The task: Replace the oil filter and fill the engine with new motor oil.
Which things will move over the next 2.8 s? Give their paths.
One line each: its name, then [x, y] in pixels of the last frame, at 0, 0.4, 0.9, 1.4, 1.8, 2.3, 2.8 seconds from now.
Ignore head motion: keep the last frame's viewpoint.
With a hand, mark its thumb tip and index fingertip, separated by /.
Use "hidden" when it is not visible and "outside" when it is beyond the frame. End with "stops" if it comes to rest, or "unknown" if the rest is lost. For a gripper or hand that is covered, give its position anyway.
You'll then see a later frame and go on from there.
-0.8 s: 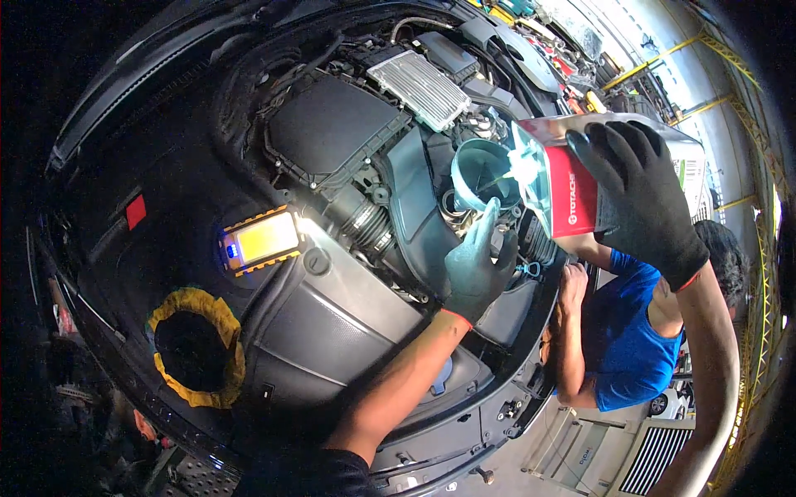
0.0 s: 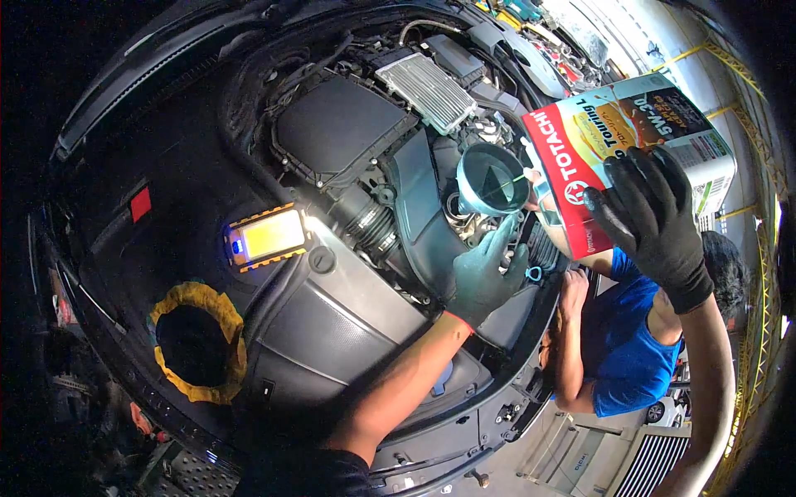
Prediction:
red and white Totachi motor oil can: [626, 162] [637, 158] [649, 157] [657, 154] [647, 163] [595, 201] [625, 235]
left hand: [520, 250]/[510, 217] [523, 253]/[515, 222] [526, 254]/[517, 222] [523, 255]/[516, 224] [520, 262]/[517, 236] [515, 264]/[514, 246] [519, 266]/[515, 251]
right hand: [615, 221]/[591, 192] [636, 213]/[614, 184] [653, 219]/[635, 201] [662, 216]/[646, 201] [649, 219]/[637, 196] [578, 260]/[628, 215] [606, 286]/[674, 274]

